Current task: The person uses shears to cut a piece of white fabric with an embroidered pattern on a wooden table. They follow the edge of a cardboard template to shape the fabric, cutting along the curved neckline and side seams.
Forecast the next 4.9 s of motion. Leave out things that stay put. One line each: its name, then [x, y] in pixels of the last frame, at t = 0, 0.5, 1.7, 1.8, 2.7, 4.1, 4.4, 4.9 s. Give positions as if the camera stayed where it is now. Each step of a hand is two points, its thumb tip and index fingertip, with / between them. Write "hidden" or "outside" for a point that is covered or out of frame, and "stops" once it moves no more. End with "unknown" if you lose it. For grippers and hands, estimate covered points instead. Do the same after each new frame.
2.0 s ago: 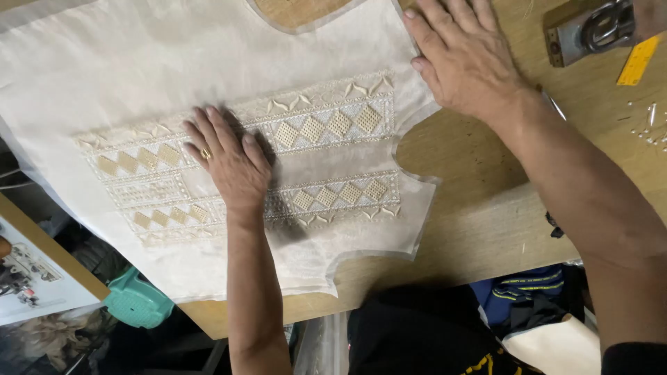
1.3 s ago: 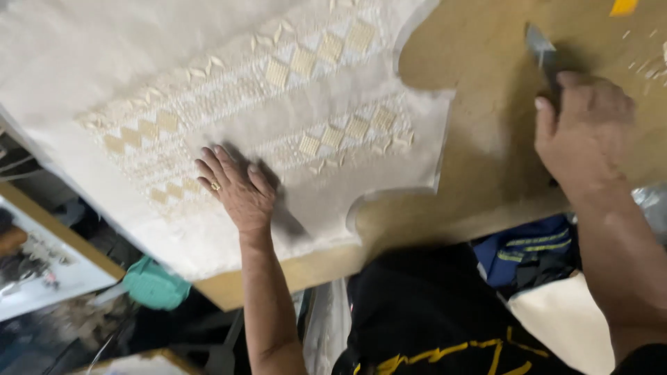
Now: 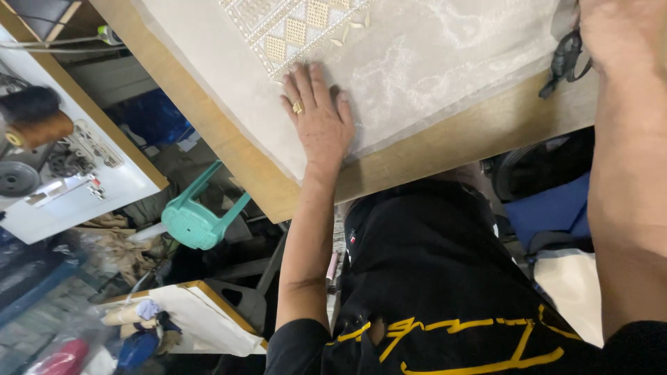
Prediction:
metal shears with black handles: [571, 44] [372, 149] [263, 203] [263, 203] [270, 196] [300, 185] [310, 178] [325, 174]
white embroidered fabric panel: [333, 21] outside stops
left hand: [343, 92]/[312, 64] [355, 201]/[360, 188] [241, 231]/[245, 221] [242, 229]/[247, 221] [244, 223]/[245, 216] [270, 212]/[267, 208] [280, 205]/[276, 201] [296, 206]/[284, 204]
right hand: outside [359, 158]/[363, 146] [307, 198]/[306, 187] [306, 198]/[306, 186] [309, 196]/[311, 186] [313, 198]/[306, 185] stops

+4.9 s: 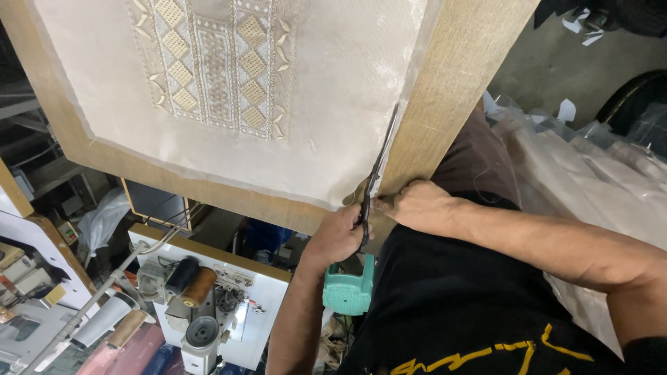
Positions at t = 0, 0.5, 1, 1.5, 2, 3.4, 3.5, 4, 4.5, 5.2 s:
metal shears with black handles: [374, 175] [378, 166] [382, 146] [389, 119] [396, 102] [413, 48] [414, 45] [427, 12] outside outside
left hand: [375, 224]/[364, 230] [383, 217]/[377, 222] [382, 195]/[375, 198] [390, 171]/[382, 177] [392, 155]/[391, 155] [405, 107]/[404, 110] [406, 104]/[404, 108] [421, 75]/[418, 80] [442, 45]/[426, 52] [450, 20]/[432, 41]
right hand: [396, 209]/[380, 203] [401, 183]/[395, 170] [417, 140]/[405, 114] [422, 136]/[403, 113] [431, 139]/[402, 114] [456, 2]/outside [458, 7]/outside [459, 9]/outside [465, 16]/outside [469, 9]/outside

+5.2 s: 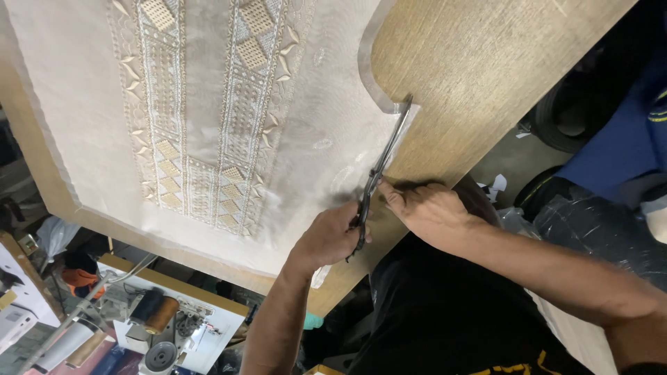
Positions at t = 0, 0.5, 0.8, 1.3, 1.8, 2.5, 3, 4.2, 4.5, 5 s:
metal shears with black handles: [375, 175] [299, 208] [273, 219] [338, 253] [346, 258] [344, 244] [344, 242] [457, 241] [467, 222] [464, 215]
long sheer fabric strip: [384, 177] [460, 199] [385, 251] [399, 247] hidden hidden hidden hidden hidden hidden
left hand: [373, 225]/[363, 227] [306, 248]/[294, 241] [291, 258]/[278, 257] [349, 295]/[336, 282] [338, 301]/[332, 296] [327, 287]/[322, 283] [325, 284]/[320, 282] [502, 285]/[495, 287] [519, 262]/[528, 249] [523, 257]/[517, 234]
right hand: [392, 203]/[381, 177] [489, 207]/[511, 203] [410, 227]/[406, 208] [404, 245]/[391, 230] [393, 204]/[380, 198] [393, 207]/[376, 197] [393, 206]/[375, 195] [429, 184]/[400, 182] [433, 180]/[402, 178] [427, 185]/[400, 181]

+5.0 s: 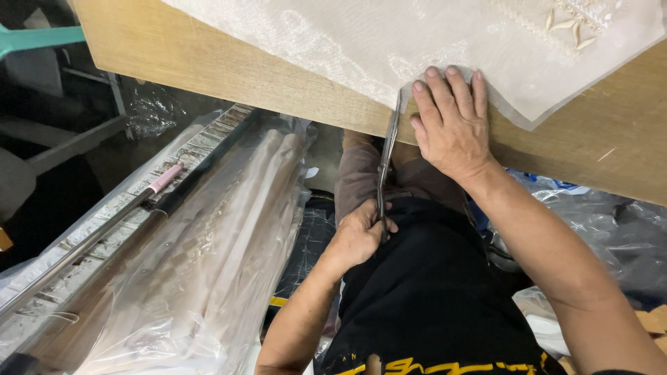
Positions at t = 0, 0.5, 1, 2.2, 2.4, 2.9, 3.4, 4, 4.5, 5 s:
metal shears with black handles: [385, 164] [370, 155] [324, 134] [334, 107] [336, 99] [342, 81] [343, 86] [349, 81] [343, 65] [364, 46]
left hand: [383, 224]/[393, 209] [364, 219]/[358, 216] [301, 186]/[290, 179] [293, 153]/[286, 145] [292, 141]/[283, 131] [300, 123]/[287, 109] [300, 127]/[290, 113] [308, 121]/[296, 112] [296, 88]/[287, 92] [311, 62]/[313, 68]
right hand: [411, 117]/[415, 86] [403, 122]/[403, 95] [411, 109]/[405, 89] [411, 111]/[408, 89] [411, 113]/[408, 92] [410, 115]/[409, 93] [418, 98]/[439, 73] [422, 92]/[441, 71] [425, 91]/[444, 71] [430, 91]/[445, 71]

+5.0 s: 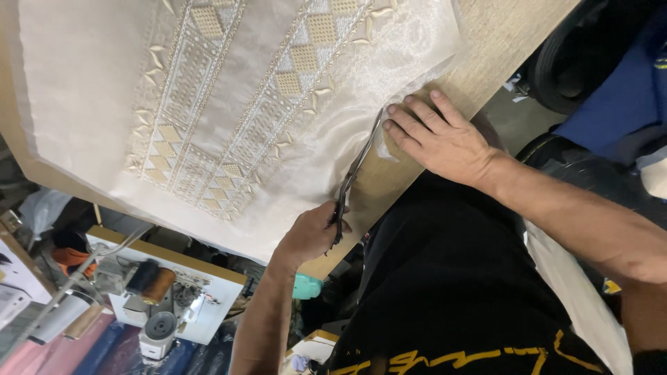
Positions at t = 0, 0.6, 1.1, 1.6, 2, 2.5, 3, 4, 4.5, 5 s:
metal shears with black handles: [350, 174] [338, 157] [341, 147] [345, 137] [349, 131] [355, 124] [361, 120] [383, 106] [405, 172] [370, 215]
curved sheer fabric strip: [381, 144] [374, 141] [376, 135] [387, 123] [392, 116] [392, 110] [394, 109] [408, 106] [433, 109] [433, 136]
left hand: [342, 225]/[350, 214] [320, 210]/[327, 201] [317, 199]/[326, 191] [316, 188]/[327, 181] [317, 179]/[328, 174] [320, 171]/[334, 166] [329, 165]/[341, 158] [360, 160]/[362, 150] [372, 217]/[368, 210] [401, 255]/[395, 236]
right hand: [399, 137]/[387, 122] [402, 134]/[385, 121] [400, 136]/[387, 120] [437, 79]/[440, 51] [439, 80]/[442, 50] [442, 87]/[450, 50] [447, 86]/[459, 49] [455, 90]/[464, 51] [537, 97]/[555, 60] [481, 154]/[467, 130]

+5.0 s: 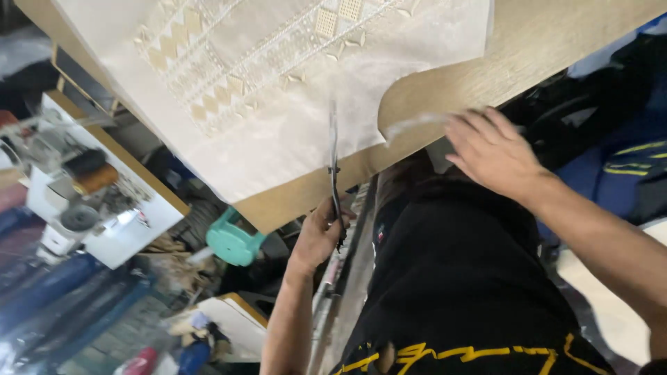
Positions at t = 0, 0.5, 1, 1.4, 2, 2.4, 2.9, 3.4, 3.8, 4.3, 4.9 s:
metal shears with black handles: [333, 170] [344, 187] [384, 172] [448, 158] [467, 134] [468, 127] [466, 123] [467, 112] [466, 103] [471, 87] [474, 68]
left hand: [346, 214]/[347, 199] [369, 223]/[365, 206] [394, 215]/[385, 213] [460, 210]/[443, 205] [472, 189]/[463, 187] [469, 187]/[462, 185] [469, 182]/[465, 184] [473, 167]/[466, 167] [476, 160]/[469, 164] [480, 143]/[478, 144] [488, 124]/[486, 125]
right hand: [446, 154]/[443, 127] [364, 132]/[351, 97] [420, 78]/[422, 21] [509, 40]/[502, 33] [487, 70]/[481, 76] [487, 71]/[480, 79] [485, 69]/[483, 78] [482, 64]/[482, 72] [488, 61]/[491, 75] [490, 66]/[497, 78] [495, 68]/[509, 82]

